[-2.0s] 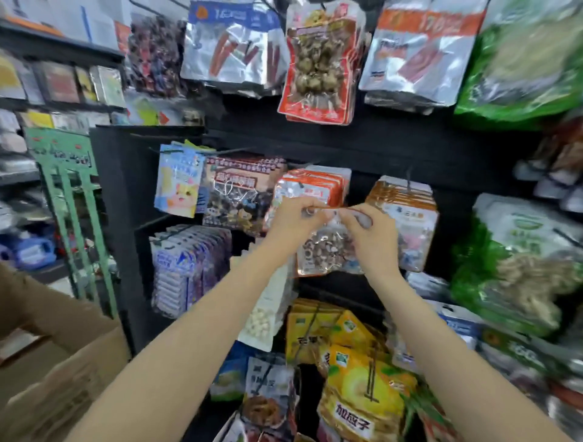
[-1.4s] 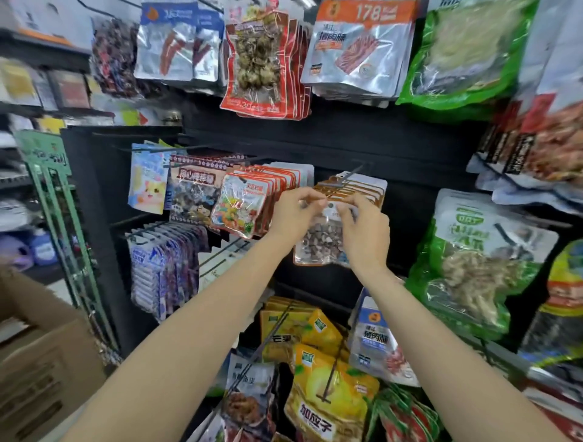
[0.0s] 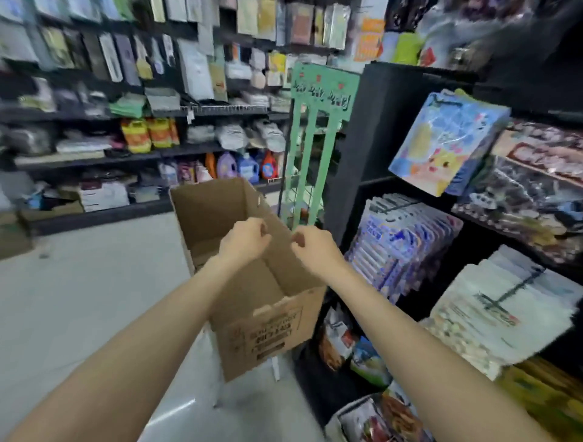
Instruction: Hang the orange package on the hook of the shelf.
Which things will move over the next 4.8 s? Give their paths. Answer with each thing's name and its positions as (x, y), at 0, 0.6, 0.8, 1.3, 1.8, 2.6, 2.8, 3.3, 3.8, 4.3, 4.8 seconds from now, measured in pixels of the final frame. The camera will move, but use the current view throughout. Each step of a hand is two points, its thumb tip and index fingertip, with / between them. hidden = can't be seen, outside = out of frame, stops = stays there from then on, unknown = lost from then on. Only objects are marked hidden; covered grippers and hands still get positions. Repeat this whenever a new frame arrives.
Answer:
orange-edged stone candy package: (246, 248) (236, 240) (233, 242) (229, 229) (273, 203) outside outside outside outside outside outside
left hand: (266, 235)/(267, 232) (228, 243)/(229, 248) (227, 241)/(226, 244) (220, 226)/(220, 227) (272, 193)/(262, 190) outside outside outside outside outside outside
right hand: (293, 242)/(288, 238) (239, 250)/(243, 236) (237, 253)/(236, 238) (235, 224)/(232, 228) (287, 187)/(284, 190) outside unknown

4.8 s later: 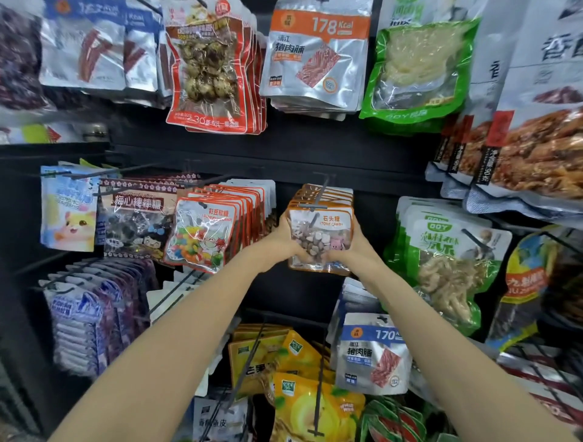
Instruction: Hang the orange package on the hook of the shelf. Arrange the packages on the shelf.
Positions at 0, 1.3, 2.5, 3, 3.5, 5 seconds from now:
orange-edged stone candy package: (320, 239) (331, 235) (338, 247) stops
red-edged jelly bean packages: (201, 234) (225, 231) (231, 225) (227, 229) (236, 230) (224, 223)
brown plum lollipop packages: (138, 221) (138, 221) (138, 221) (138, 221) (138, 221) (162, 220)
left hand: (312, 263)/(301, 215) (221, 235)/(194, 188) (217, 241)/(213, 191) (204, 169)/(209, 163) (222, 178)/(228, 189) (146, 220)/(119, 199)
right hand: (320, 260)/(335, 217) (269, 243)/(318, 224) (224, 194)/(243, 186) (221, 200)/(251, 183) (225, 198)/(260, 178) (145, 222)/(165, 174)

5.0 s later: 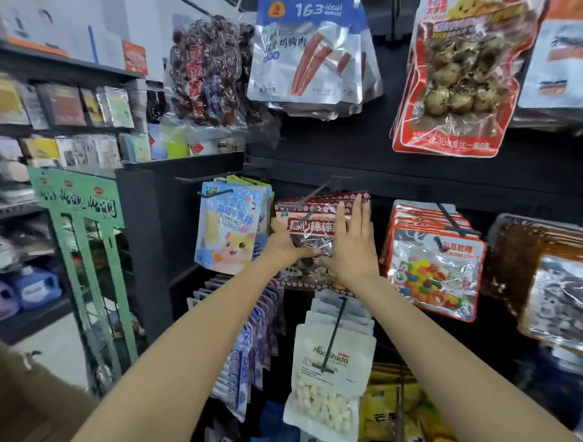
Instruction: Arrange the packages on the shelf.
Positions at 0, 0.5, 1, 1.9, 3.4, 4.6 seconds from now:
brown plum lollipop packages: (314, 244) (319, 242) (312, 239) (314, 238) (311, 239) (314, 232)
left hand: (319, 249)/(280, 221) (291, 201)/(299, 206) (303, 184)/(304, 193) (304, 178)/(303, 184) (301, 231)/(308, 186) (248, 233)/(202, 195)
right hand: (316, 251)/(345, 198) (323, 231)/(346, 184) (315, 228)/(345, 187) (318, 229)/(335, 187) (319, 241)/(336, 199) (243, 220)/(257, 198)

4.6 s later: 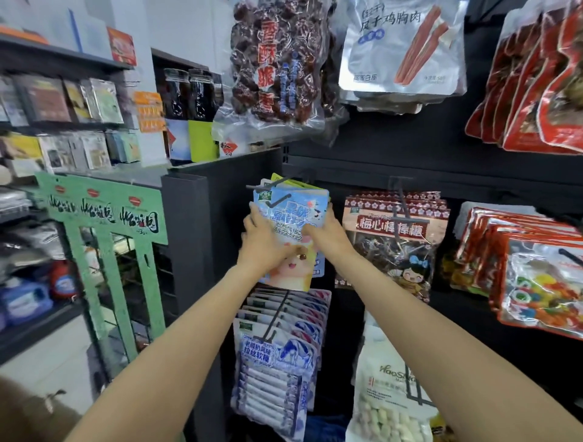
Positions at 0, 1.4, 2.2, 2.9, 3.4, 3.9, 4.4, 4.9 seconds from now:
light blue hamster candy packages: (291, 237) (287, 234) (295, 228) (290, 222) (294, 227) (290, 232) stops
lime green snack package: (291, 182) (291, 182) (291, 182) (320, 190) (312, 181) (312, 181) (327, 180) hidden
left hand: (310, 245)/(250, 202) (291, 193)/(298, 168) (300, 218)/(250, 180) (287, 210)/(256, 185) (296, 216)/(269, 205) (283, 165)/(284, 175) (282, 173)/(281, 183) (282, 172)/(282, 191)
right hand: (304, 230)/(314, 204) (299, 213)/(314, 183) (309, 234)/(331, 205) (316, 246)/(329, 229) (312, 228)/(336, 201) (280, 209)/(304, 174) (279, 213)/(305, 176) (280, 214)/(308, 177)

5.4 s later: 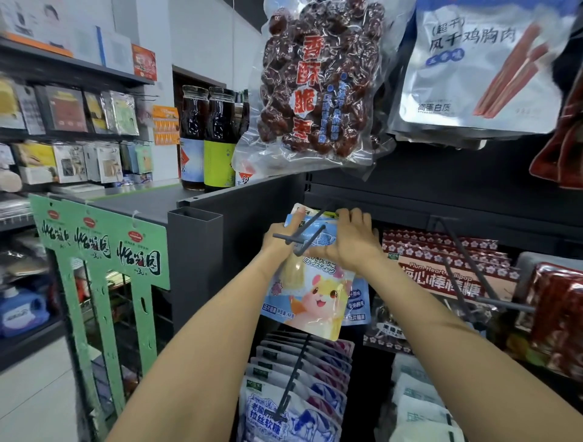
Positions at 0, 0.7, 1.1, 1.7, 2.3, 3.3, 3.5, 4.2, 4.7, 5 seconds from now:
lime green snack package: hidden (340, 218) (333, 216) (334, 216) (352, 226) (353, 245) (358, 245) (357, 238) (344, 219) (340, 218)
left hand: (307, 215)/(296, 237) (306, 232)/(300, 232) (332, 249)/(304, 235) (323, 238)/(296, 223) (344, 277)/(312, 209) (341, 278)/(303, 216) (330, 244)/(282, 211) (328, 235)/(315, 237) (325, 242)/(307, 233) (297, 218)/(293, 224)
right hand: (300, 250)/(336, 213) (313, 245)/(340, 219) (315, 250)/(344, 214) (319, 260)/(361, 216) (338, 252)/(352, 241) (363, 240)/(359, 228) (365, 236)/(363, 221) (368, 249)/(364, 250) (359, 232)/(351, 237) (359, 212)/(352, 225)

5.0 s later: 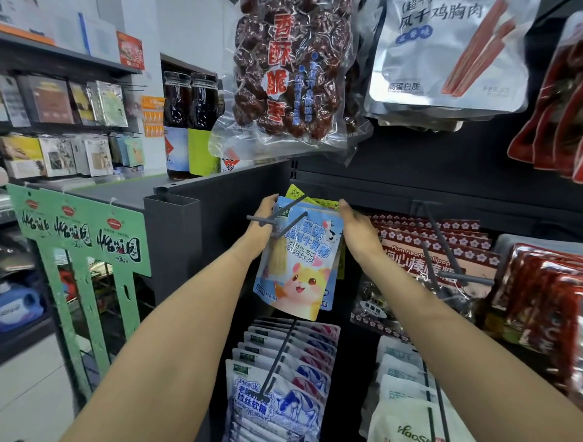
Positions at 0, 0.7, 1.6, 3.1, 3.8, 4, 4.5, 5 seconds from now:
lime green snack package: (323, 203) (340, 259) stops
left hand: (282, 205)/(280, 212) (294, 184)/(292, 202) (286, 196)/(292, 202) (288, 199)/(292, 203) (296, 184)/(296, 200) (295, 202)/(289, 191) (301, 242)/(287, 188) (301, 249)/(308, 192)
right hand: (341, 197)/(336, 211) (312, 213)/(343, 194) (310, 213)/(340, 203) (331, 207)/(328, 201) (313, 206)/(324, 208) (304, 219)/(319, 206) (303, 222)/(319, 197) (304, 228)/(319, 193)

